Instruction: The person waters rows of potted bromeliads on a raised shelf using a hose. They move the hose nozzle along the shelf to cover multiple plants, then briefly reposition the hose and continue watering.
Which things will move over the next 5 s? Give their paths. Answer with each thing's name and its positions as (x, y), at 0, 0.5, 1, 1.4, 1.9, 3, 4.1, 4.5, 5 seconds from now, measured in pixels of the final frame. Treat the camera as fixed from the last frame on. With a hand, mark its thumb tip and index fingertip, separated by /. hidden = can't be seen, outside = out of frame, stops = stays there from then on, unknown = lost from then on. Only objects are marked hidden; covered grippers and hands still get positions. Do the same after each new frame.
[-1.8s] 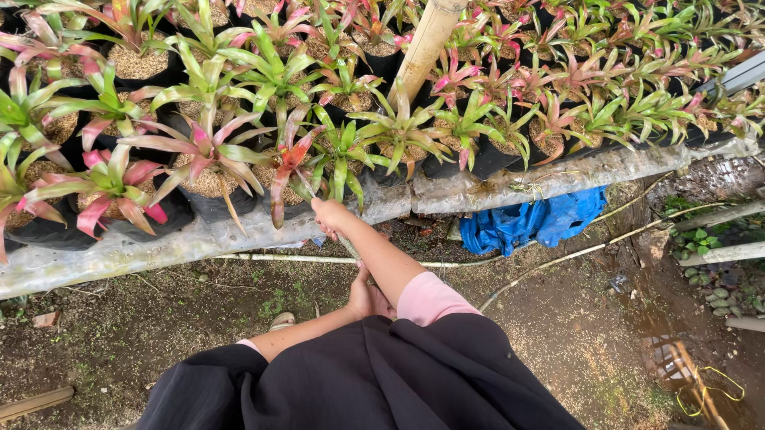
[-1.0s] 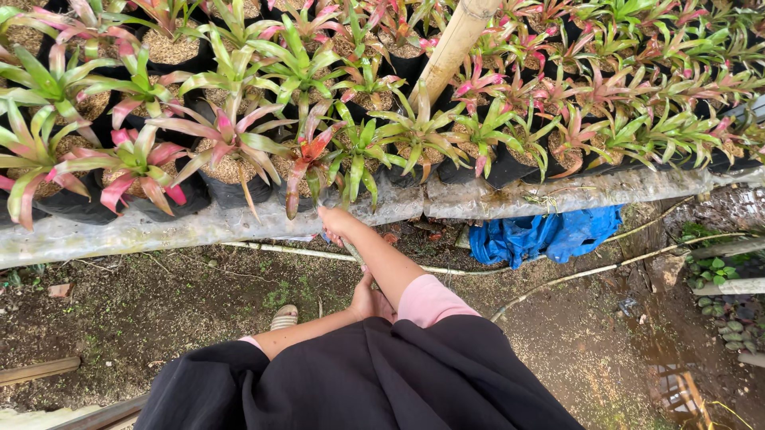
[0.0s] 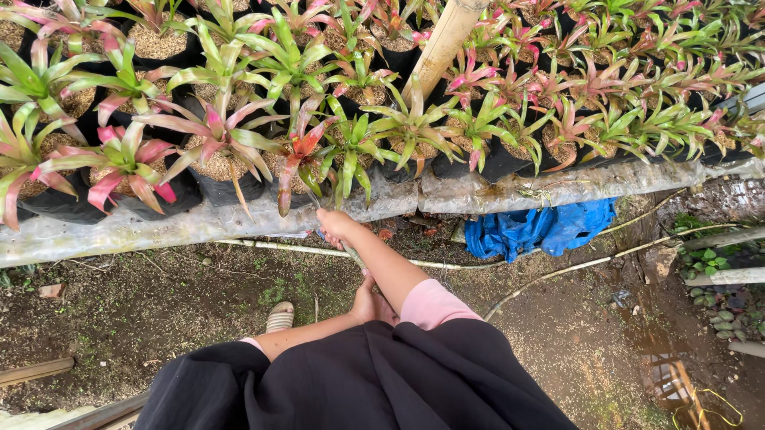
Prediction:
greenish garden hose: (353, 253) (363, 255) (354, 251) (347, 256) (363, 273) (379, 282) (387, 281) (382, 269) (383, 267)
left hand: (368, 267)/(409, 284) (375, 270)/(414, 289) (368, 264)/(410, 278) (364, 271)/(408, 284) (379, 289)/(420, 304) (392, 296)/(434, 313) (393, 297)/(423, 311) (391, 287)/(417, 293) (392, 284)/(412, 293)
right hand: (319, 215)/(325, 231) (333, 211)/(336, 228) (318, 205)/(325, 223) (310, 214)/(317, 231) (324, 228)/(330, 244) (342, 228)/(346, 245) (362, 224)/(361, 242) (354, 211)/(354, 228) (356, 209)/(355, 225)

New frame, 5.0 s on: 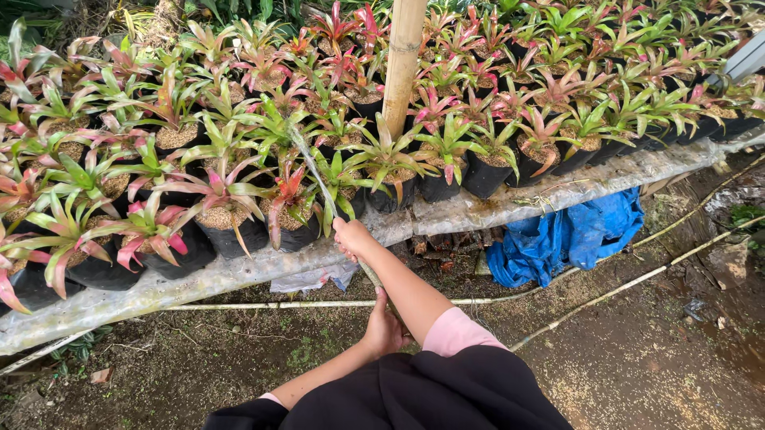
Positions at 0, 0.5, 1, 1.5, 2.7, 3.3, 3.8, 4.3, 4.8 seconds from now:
greenish garden hose: (371, 275) (375, 278) (372, 280) (375, 277) (377, 262) (363, 247) (352, 228) (356, 207) (359, 210)
left hand: (378, 288)/(407, 301) (382, 290)/(418, 307) (380, 292)/(416, 305) (382, 288)/(419, 302) (381, 277)/(405, 286) (366, 259)/(388, 274) (356, 240)/(388, 254) (358, 219)/(385, 235) (360, 223)/(386, 244)
right hand: (336, 224)/(339, 240) (341, 229)/(344, 244) (336, 235)/(341, 250) (342, 225)/(344, 242) (343, 207)/(348, 225) (331, 187)/(333, 207) (323, 173)/(325, 192) (335, 148)/(336, 168) (337, 153)/(337, 172)

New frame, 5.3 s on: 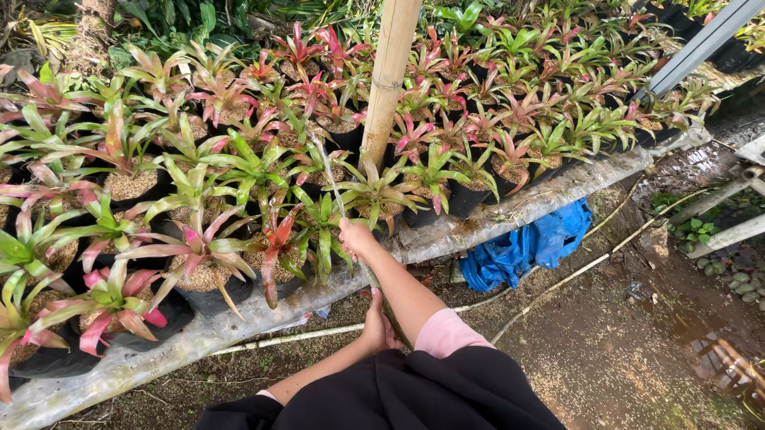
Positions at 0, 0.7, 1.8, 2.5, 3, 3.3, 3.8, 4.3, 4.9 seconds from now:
greenish garden hose: (369, 275) (368, 280) (380, 262) (376, 258) (380, 260) (373, 261) (331, 224) (330, 228) (345, 226)
left hand: (375, 290)/(399, 304) (373, 294)/(401, 307) (382, 276)/(408, 297) (378, 272)/(408, 286) (381, 272)/(412, 291) (376, 273)/(401, 297) (332, 239)/(360, 251) (334, 243)/(367, 257) (351, 241)/(378, 253)
right hand: (342, 219)/(344, 238) (343, 226)/(345, 243) (364, 205)/(364, 222) (355, 199)/(356, 216) (360, 200)/(359, 218) (353, 204)/(354, 221) (298, 160)/(300, 182) (302, 169)/(305, 189) (315, 171)/(318, 190)

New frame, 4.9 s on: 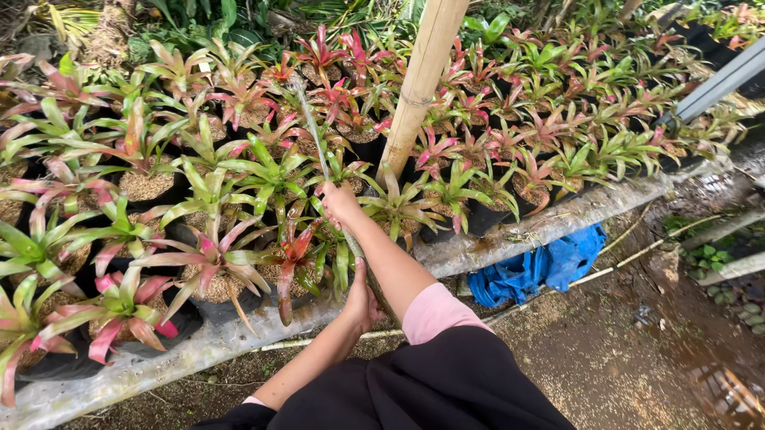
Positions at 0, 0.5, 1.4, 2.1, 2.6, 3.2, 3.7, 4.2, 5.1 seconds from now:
greenish garden hose: (353, 244) (351, 236) (354, 224) (362, 225) (372, 218) (379, 207) (385, 207) (377, 217) (350, 266)
left hand: (358, 260)/(384, 271) (356, 252)/(389, 263) (358, 236)/(389, 249) (366, 237)/(397, 249) (374, 230)/(403, 252) (381, 221)/(401, 249) (387, 219)/(405, 247) (380, 231)/(402, 257) (356, 281)/(382, 302)
right hand: (324, 186)/(326, 205) (320, 181)/(322, 198) (325, 166)/(327, 184) (336, 166)/(339, 183) (349, 159)/(350, 177) (357, 151)/(356, 167) (364, 152)/(363, 168) (349, 164)/(354, 179) (313, 218)/(320, 232)

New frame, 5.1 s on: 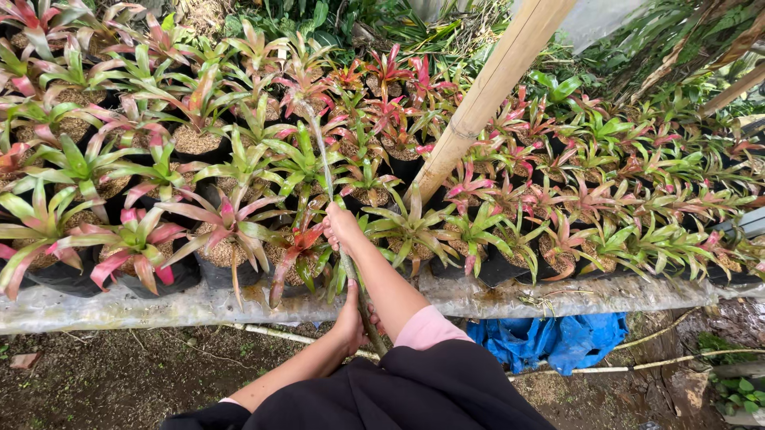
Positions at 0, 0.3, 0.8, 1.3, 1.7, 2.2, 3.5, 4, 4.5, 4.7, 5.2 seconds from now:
left hand: (349, 282)/(367, 311) (354, 288)/(373, 317) (350, 290)/(369, 320) (343, 280)/(360, 310) (341, 278)/(358, 307) (347, 274)/(363, 304) (345, 268)/(372, 290) (347, 269)/(371, 294) (350, 268)/(369, 296) (350, 268)/(368, 296) (348, 266)/(375, 288)
right hand: (328, 208)/(331, 224) (331, 214)/(334, 231) (326, 218)/(330, 232) (321, 209)/(321, 222) (320, 209)/(321, 221) (327, 204)/(328, 217) (321, 199)/(323, 212) (324, 200)/(326, 212) (330, 195)/(332, 210) (329, 194)/(331, 210) (325, 196)/(326, 208)

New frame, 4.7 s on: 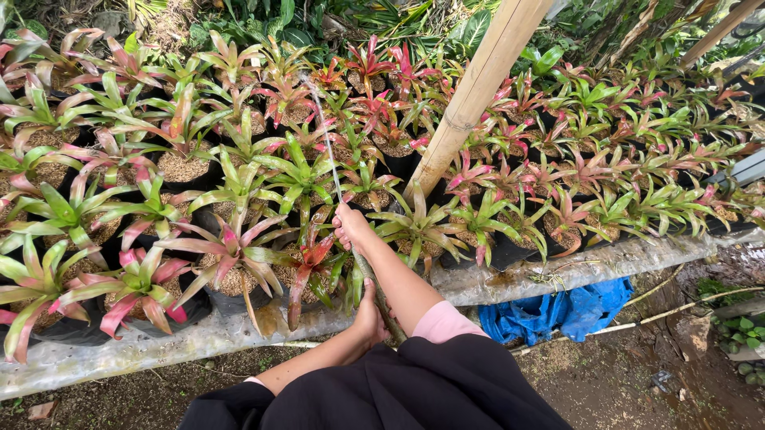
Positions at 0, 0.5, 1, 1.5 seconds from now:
greenish garden hose: (363, 265) (360, 264) (352, 267) (347, 268)
right hand: (336, 208)/(341, 224) (332, 211)/(336, 223) (318, 214)/(323, 228) (311, 217)/(316, 231)

